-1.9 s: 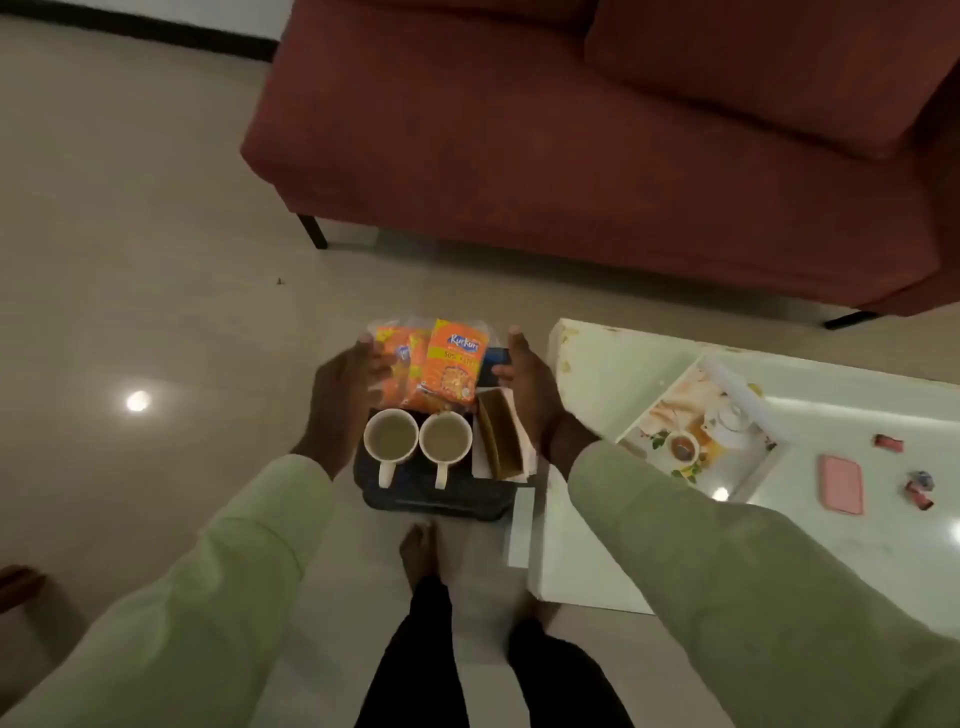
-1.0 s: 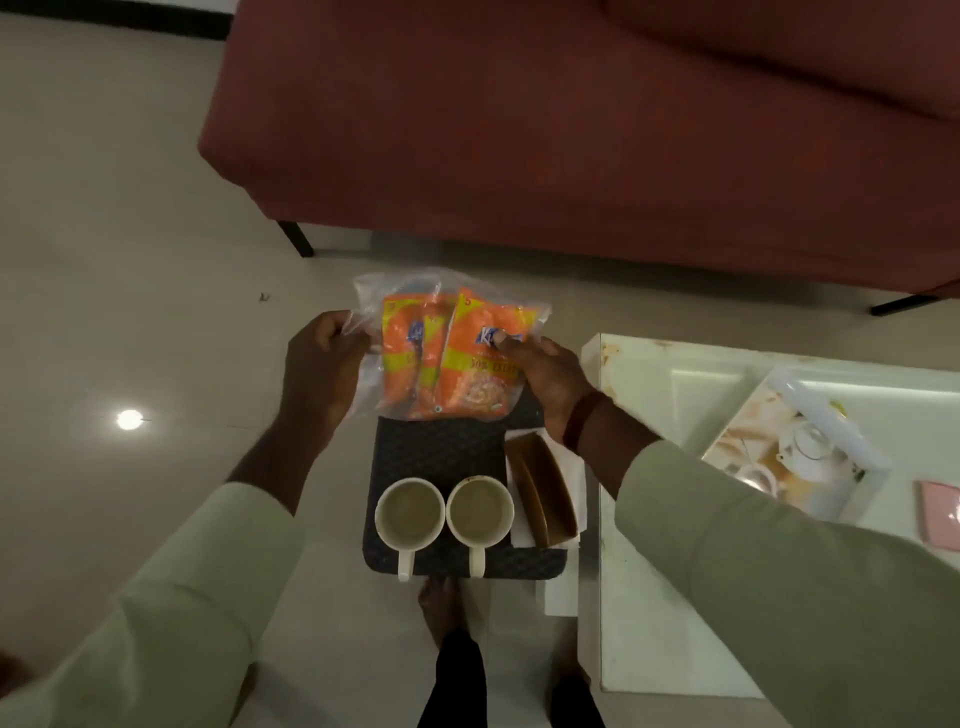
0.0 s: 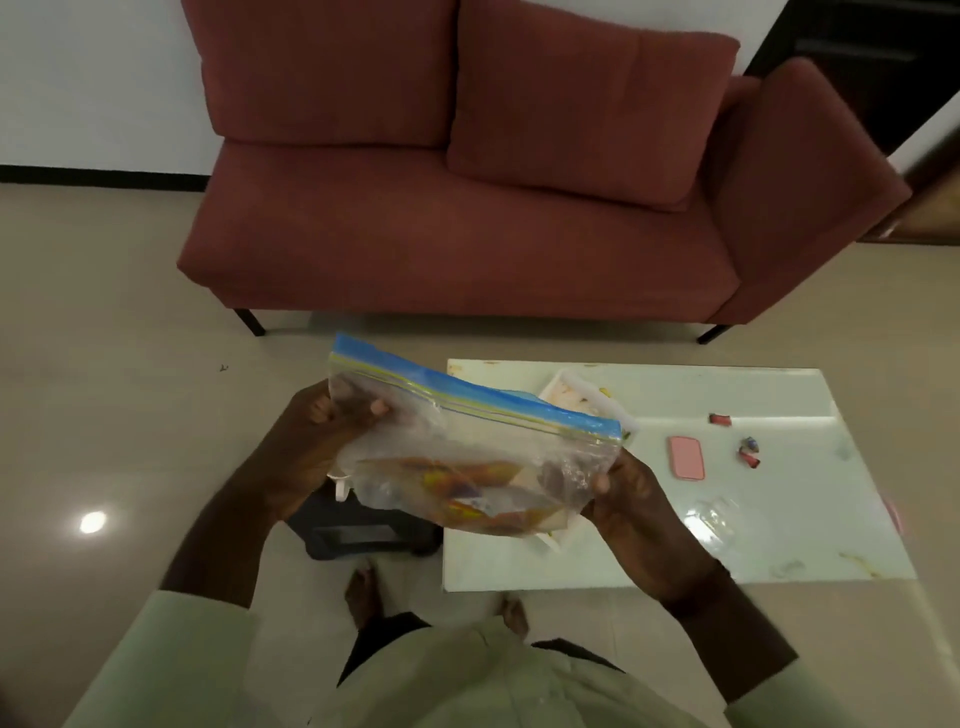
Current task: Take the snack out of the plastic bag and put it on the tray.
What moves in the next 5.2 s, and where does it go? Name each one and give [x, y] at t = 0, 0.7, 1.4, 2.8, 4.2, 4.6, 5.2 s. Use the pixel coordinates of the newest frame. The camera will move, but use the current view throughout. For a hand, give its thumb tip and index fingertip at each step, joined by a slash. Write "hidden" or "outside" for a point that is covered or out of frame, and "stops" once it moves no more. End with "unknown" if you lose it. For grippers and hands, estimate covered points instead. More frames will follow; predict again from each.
clear zip bag with blue seal: [471, 447] [544, 561] [602, 544] hidden [645, 468] [601, 484] [524, 520]
left hand: [391, 408]/[400, 400] [528, 514]/[535, 545] [620, 539]/[622, 550] unknown
right hand: [581, 469]/[554, 437] [597, 605]/[594, 573] [618, 553]/[609, 562] [789, 417]/[792, 379] unknown

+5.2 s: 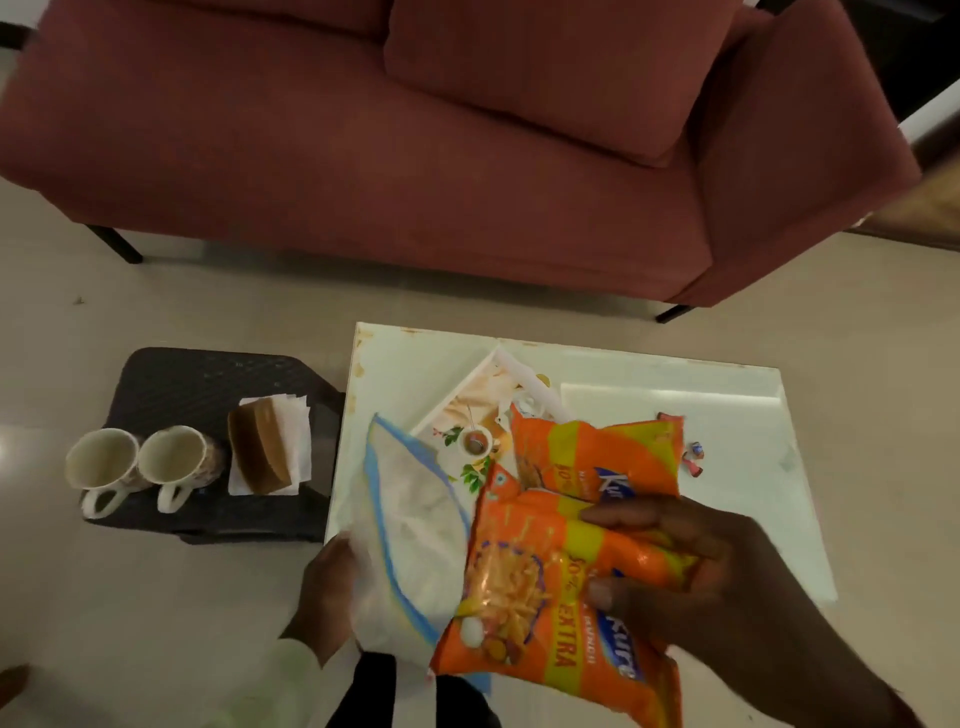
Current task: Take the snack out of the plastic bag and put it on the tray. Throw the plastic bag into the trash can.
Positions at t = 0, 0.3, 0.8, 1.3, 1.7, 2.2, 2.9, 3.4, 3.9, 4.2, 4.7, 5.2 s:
clear zip bag with blue seal: [415, 548] [411, 540] [419, 538] [440, 512] [457, 500] [481, 552] outside outside outside outside outside outside
orange Kurkure snack packet: [600, 458] [601, 369] [534, 407] [529, 424] stops
orange Kurkure snack packet: [558, 603] [558, 426] [502, 415] [469, 463] stops
left hand: [354, 540]/[371, 536] [352, 535]/[367, 527] [361, 534]/[388, 519] [380, 502]/[391, 499] [398, 512]/[427, 506] [431, 538]/[485, 543] [711, 681]/[680, 544] outside outside outside outside outside
right hand: [598, 619]/[588, 516] [585, 423]/[577, 389] [513, 421]/[513, 407] [537, 453]/[569, 417] outside/[501, 480] outside/[443, 544] [686, 695]/[703, 690] outside outside outside outside outside

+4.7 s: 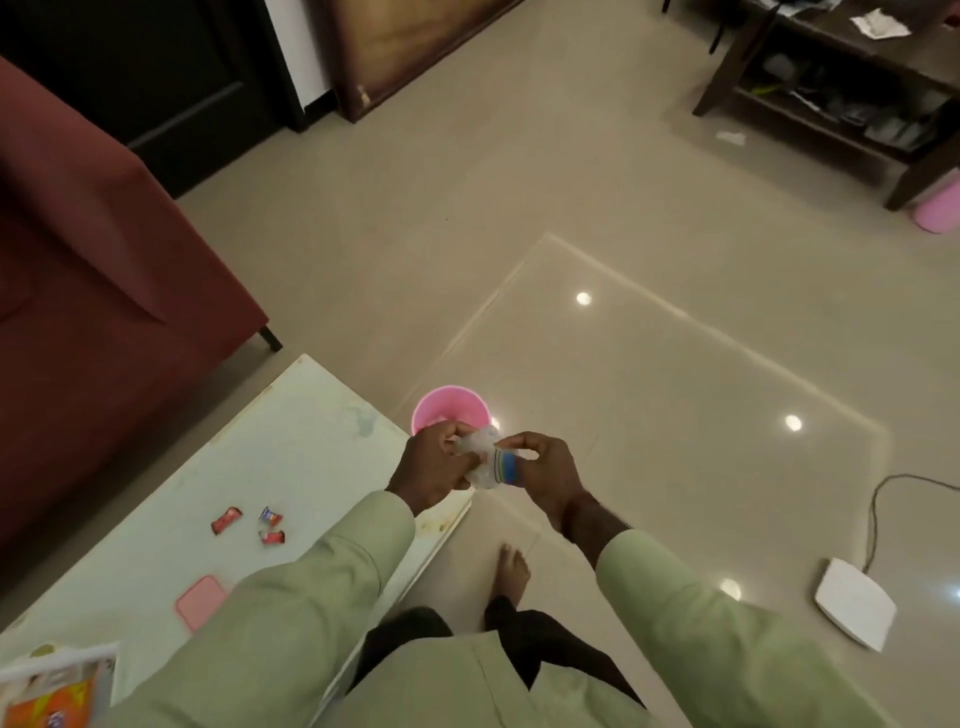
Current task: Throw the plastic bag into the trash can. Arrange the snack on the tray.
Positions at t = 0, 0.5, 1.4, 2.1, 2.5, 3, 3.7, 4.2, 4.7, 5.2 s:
clear zip bag with blue seal: [486, 458] [470, 397] [453, 419] stops
left hand: [484, 460]/[480, 437] [459, 400]/[458, 389] [446, 427]/[441, 416] [449, 442]/[433, 407] [443, 457]/[408, 422] [423, 475]/[377, 447] outside outside outside outside
right hand: [510, 465]/[495, 454] [479, 402]/[480, 393] [476, 423]/[480, 414] [481, 430]/[487, 390] [479, 447]/[486, 394] [466, 458]/[464, 398] [289, 685]/[250, 609] outside outside outside

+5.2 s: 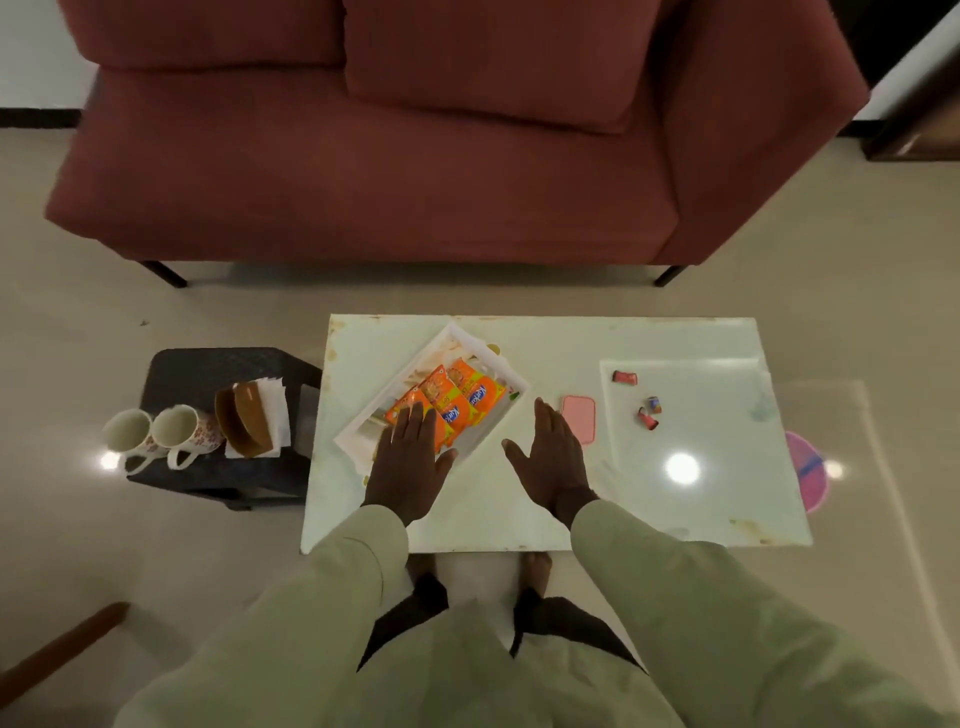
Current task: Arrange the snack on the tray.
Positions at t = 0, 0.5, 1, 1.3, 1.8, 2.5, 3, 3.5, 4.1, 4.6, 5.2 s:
orange Kurkure snack packet: [475, 386] [475, 386] [480, 380] [465, 345] stops
orange Kurkure snack packet: [447, 401] [447, 401] [447, 401] [447, 401] [447, 401] [446, 400] [490, 376] [494, 384] stops
orange Kurkure snack packet: [418, 416] [418, 416] [418, 416] [418, 416] [418, 416] [418, 416] [418, 416] [418, 416] [424, 421] [426, 424] [457, 396]
left hand: [451, 448]/[429, 408] [452, 373]/[445, 353] [456, 364]/[453, 368] [435, 363]/[436, 368] [432, 356]/[420, 364] [417, 389]/[419, 392] [472, 402]/[476, 406] [474, 406]/[473, 413] [394, 399]/[400, 399] [395, 402]/[397, 408] [440, 420]/[443, 434]
right hand: [507, 440]/[543, 401] [487, 399]/[503, 394] [499, 378]/[496, 382] [477, 319]/[477, 319] [469, 321]/[480, 311] [461, 409]/[457, 417] [515, 352]/[511, 356] [514, 360]/[513, 364] [442, 433]/[451, 436] [447, 425]/[442, 433] [465, 361]/[468, 367]

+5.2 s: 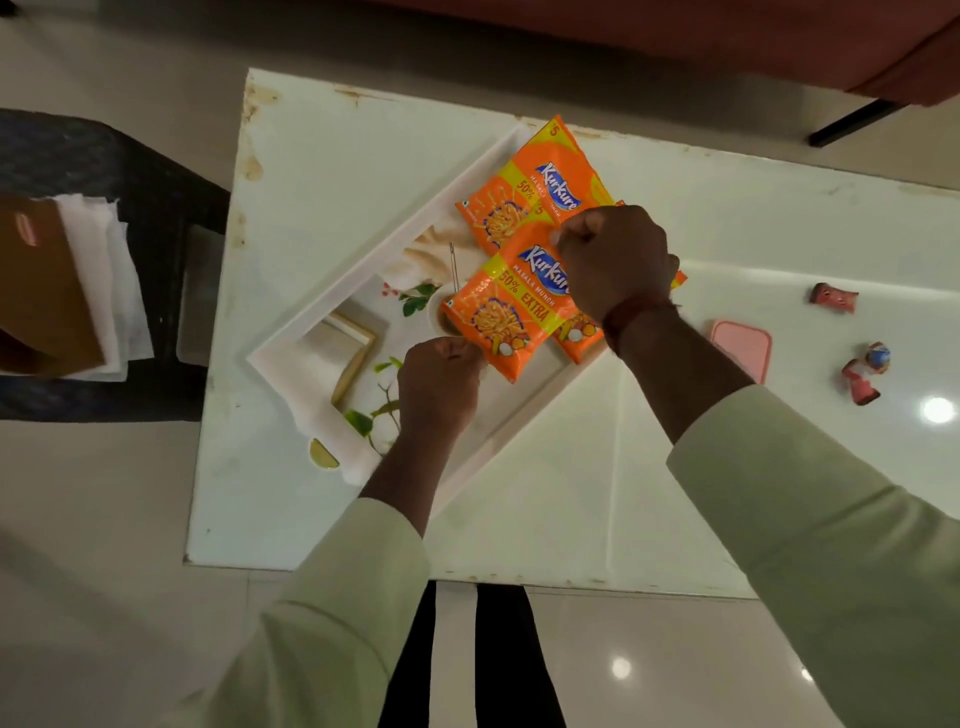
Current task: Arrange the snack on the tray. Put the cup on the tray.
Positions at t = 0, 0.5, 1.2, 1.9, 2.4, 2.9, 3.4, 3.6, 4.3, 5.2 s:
left hand: [477, 345]/[478, 372] [444, 337]/[455, 365] [380, 622]/[301, 441] outside unknown
right hand: [558, 221]/[558, 236] [569, 235]/[584, 226] [556, 671]/[699, 496] outside unknown

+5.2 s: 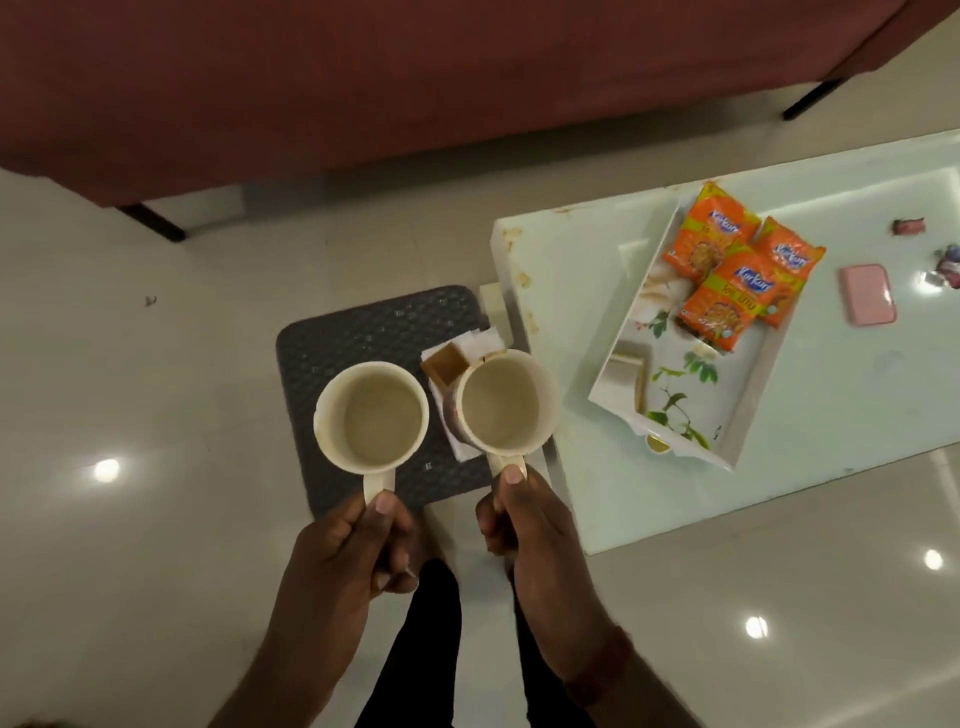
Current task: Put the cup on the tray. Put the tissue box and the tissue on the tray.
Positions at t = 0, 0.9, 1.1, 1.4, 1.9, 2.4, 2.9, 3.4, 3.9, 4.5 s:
white mug with red pattern: [372, 419] [709, 323] [707, 319] [695, 325] stops
white mug with red pattern: [502, 404] [788, 362] [767, 359] [753, 356] [751, 348] stops
brown wooden tissue holder: [447, 368] [447, 368] [447, 368] [447, 368] [447, 368] [447, 368] [447, 368] [471, 402] [514, 394] [660, 395]
left hand: [388, 497]/[415, 528] [698, 366]/[706, 392] [698, 356]/[699, 382] [686, 361]/[688, 384] [688, 355]/[683, 373] [676, 379]/[653, 356] [511, 402]/[504, 375] [441, 383]/[470, 352] [488, 393]/[512, 350] [635, 393]/[654, 357]
right hand: [507, 463]/[495, 517] [768, 401]/[769, 426] [747, 396]/[749, 416] [740, 386]/[730, 408] [737, 379]/[717, 386] [726, 409]/[752, 402] [561, 429]/[607, 387] [471, 440]/[504, 408] [530, 430]/[557, 399] [686, 436]/[710, 400]

